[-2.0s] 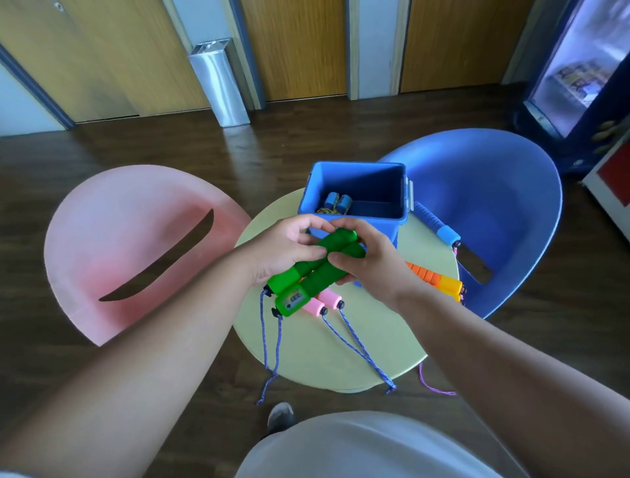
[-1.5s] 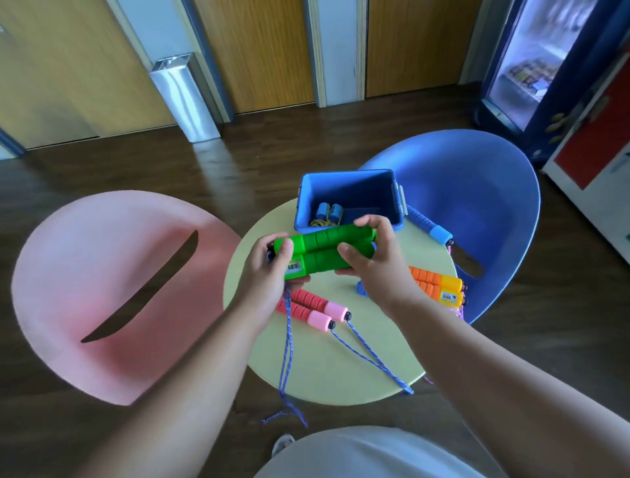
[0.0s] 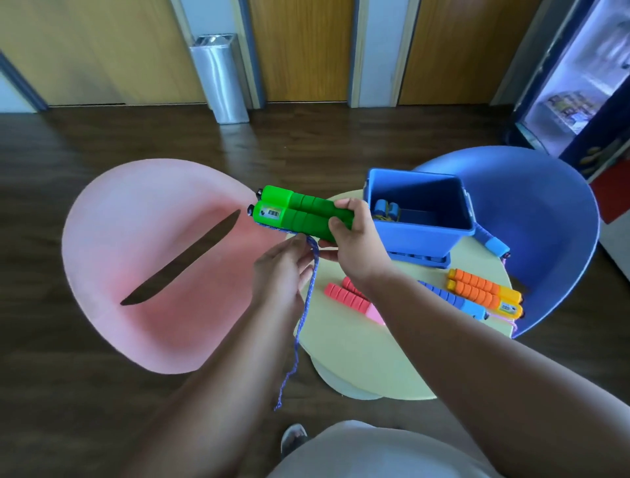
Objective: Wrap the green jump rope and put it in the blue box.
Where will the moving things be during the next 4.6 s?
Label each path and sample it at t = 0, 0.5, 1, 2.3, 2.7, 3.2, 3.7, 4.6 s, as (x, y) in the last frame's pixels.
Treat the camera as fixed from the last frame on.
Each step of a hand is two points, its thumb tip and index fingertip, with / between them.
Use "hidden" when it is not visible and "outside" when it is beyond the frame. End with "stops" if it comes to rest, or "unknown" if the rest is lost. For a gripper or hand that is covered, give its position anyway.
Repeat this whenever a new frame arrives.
green-handled jump rope: (301, 214) (298, 228) (317, 222) (360, 246) (373, 248) (385, 251) (417, 153) (416, 200)
left hand: (305, 239)/(308, 238) (304, 250)/(308, 254) (321, 245)/(323, 246) (391, 214)/(372, 208) (400, 213)/(376, 213) (408, 164)/(407, 169) (434, 201)/(437, 218) (428, 148)/(407, 164)
right hand: (335, 221)/(335, 208) (327, 235)/(326, 222) (337, 237)/(347, 218) (382, 242)/(397, 234) (396, 241)/(385, 239) (420, 234)/(409, 238) (449, 155)/(440, 149) (436, 205)/(431, 190)

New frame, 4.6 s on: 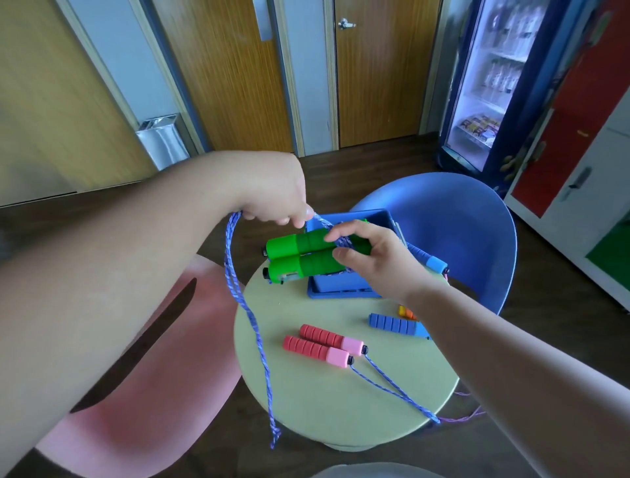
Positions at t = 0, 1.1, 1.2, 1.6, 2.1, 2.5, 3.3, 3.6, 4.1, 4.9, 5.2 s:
green-handled jump rope: (316, 253) (327, 222) (325, 223) (337, 228) (325, 269) (349, 269) (348, 214) (335, 220) (314, 259) (335, 208) (342, 229)
left hand: (312, 209)/(298, 225) (339, 181)/(328, 201) (340, 181)/(329, 202) (331, 203)/(321, 217) (343, 212)/(328, 230) (339, 230)/(316, 232) (370, 246)/(370, 267) (340, 189)/(334, 209) (338, 220)/(320, 233) (346, 254)/(352, 279) (335, 209)/(331, 236)
right hand: (337, 252)/(327, 242) (354, 222)/(350, 217) (350, 225)/(337, 215) (344, 236)/(345, 223) (339, 274)/(328, 255) (363, 269)/(354, 258) (359, 223)/(356, 210) (343, 234)/(347, 217) (320, 274)/(321, 254) (345, 217)/(350, 205) (341, 237)/(341, 224)

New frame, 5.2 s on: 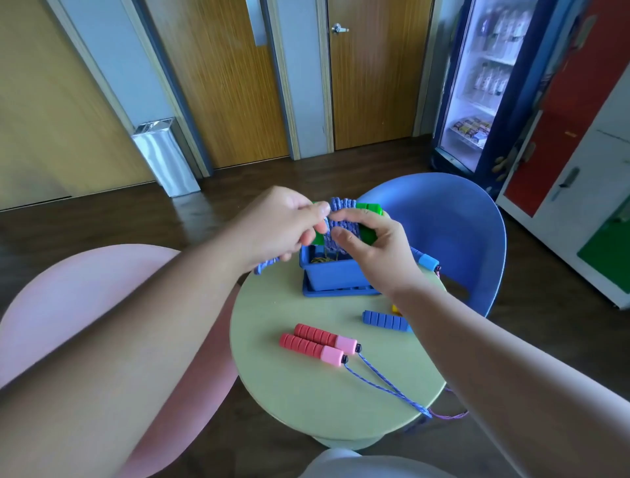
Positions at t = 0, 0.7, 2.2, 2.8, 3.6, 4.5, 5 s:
green-handled jump rope: (333, 225) (337, 243) (306, 225) (303, 219) (303, 226) (277, 221) (274, 233)
left hand: (325, 206)/(321, 232) (294, 221)/(292, 220) (329, 257)/(335, 258) (270, 195)/(272, 205) (274, 213)/(278, 211) (251, 234)/(250, 234) (245, 229)/(244, 241)
right hand: (331, 233)/(331, 220) (337, 252)/(344, 240) (308, 215)/(315, 209) (317, 213)/(322, 199) (316, 211)/(325, 203) (289, 284)/(284, 277) (302, 262)/(309, 267)

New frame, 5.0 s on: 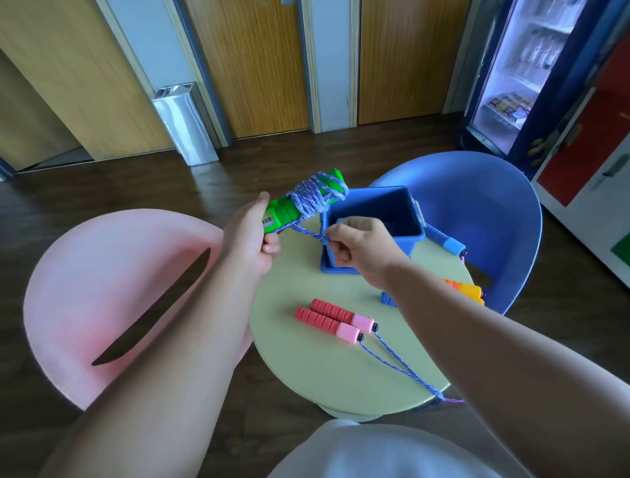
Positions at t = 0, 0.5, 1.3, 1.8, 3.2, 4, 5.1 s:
green-handled jump rope: (300, 204) (306, 231) (332, 244) (345, 260) (337, 254) (350, 247) (365, 230)
left hand: (269, 198)/(268, 210) (272, 212)/(274, 214) (301, 227)/(298, 224) (318, 245)/(316, 241) (312, 243)/(308, 252) (335, 213)/(339, 220) (329, 225)/(324, 207)
right hand: (328, 235)/(335, 241) (367, 232)/(375, 239) (390, 235)/(400, 237) (402, 267)/(392, 258) (369, 228)/(348, 222) (352, 262)/(354, 240) (364, 230)/(370, 228)

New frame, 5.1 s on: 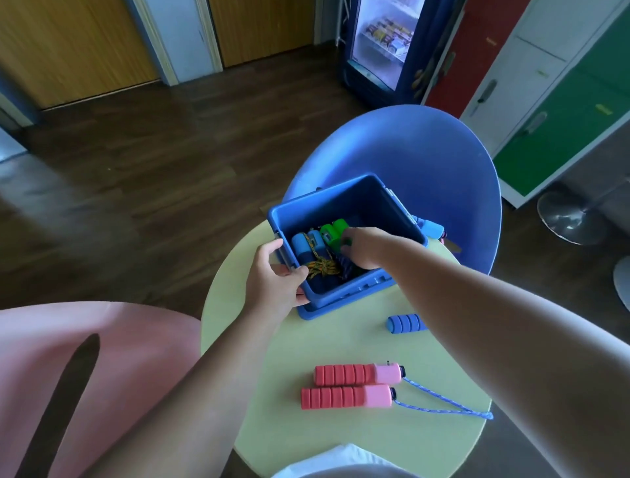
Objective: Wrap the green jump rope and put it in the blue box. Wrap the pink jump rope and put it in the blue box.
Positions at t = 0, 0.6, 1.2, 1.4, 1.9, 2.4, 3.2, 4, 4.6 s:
pink-handled jump rope: (351, 385) (351, 385) (351, 385) (351, 385) (355, 387) (378, 387) (496, 431) (447, 376) (442, 403)
left hand: (307, 268)/(286, 240) (305, 266)/(287, 237) (285, 296)/(278, 286) (295, 363)/(302, 364) (337, 406)/(335, 392) (374, 404)/(368, 399) outside/(493, 417) (427, 416)/(405, 374) (395, 423)/(396, 409)
right hand: (342, 248)/(343, 240) (359, 249)/(334, 239) (392, 240)/(385, 234) (395, 301)/(391, 306) (378, 381)/(358, 371) (409, 404)/(399, 379) (550, 391)/(541, 304) (530, 357)/(505, 354) (521, 386)/(519, 388)

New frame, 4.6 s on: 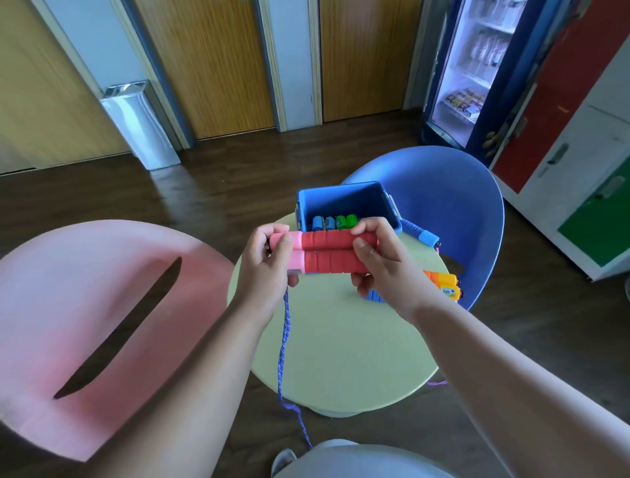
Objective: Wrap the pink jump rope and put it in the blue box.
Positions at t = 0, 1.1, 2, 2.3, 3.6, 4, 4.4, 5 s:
pink-handled jump rope: (323, 252) (321, 242) (307, 229) (310, 232) (336, 245) (312, 265) (329, 264) (333, 273)
left hand: (287, 237)/(291, 234) (249, 238)/(262, 237) (328, 264)/(327, 263) (330, 261)/(329, 261) (323, 265)/(332, 265) (332, 213)/(332, 216) (336, 212)/(332, 215) (310, 184)/(320, 185)
right hand: (358, 241)/(354, 238) (348, 239)/(351, 231) (334, 229)/(338, 219) (339, 234)/(340, 229) (360, 251)/(359, 238) (327, 254)/(347, 249) (349, 250)/(339, 249) (359, 252)/(351, 256)

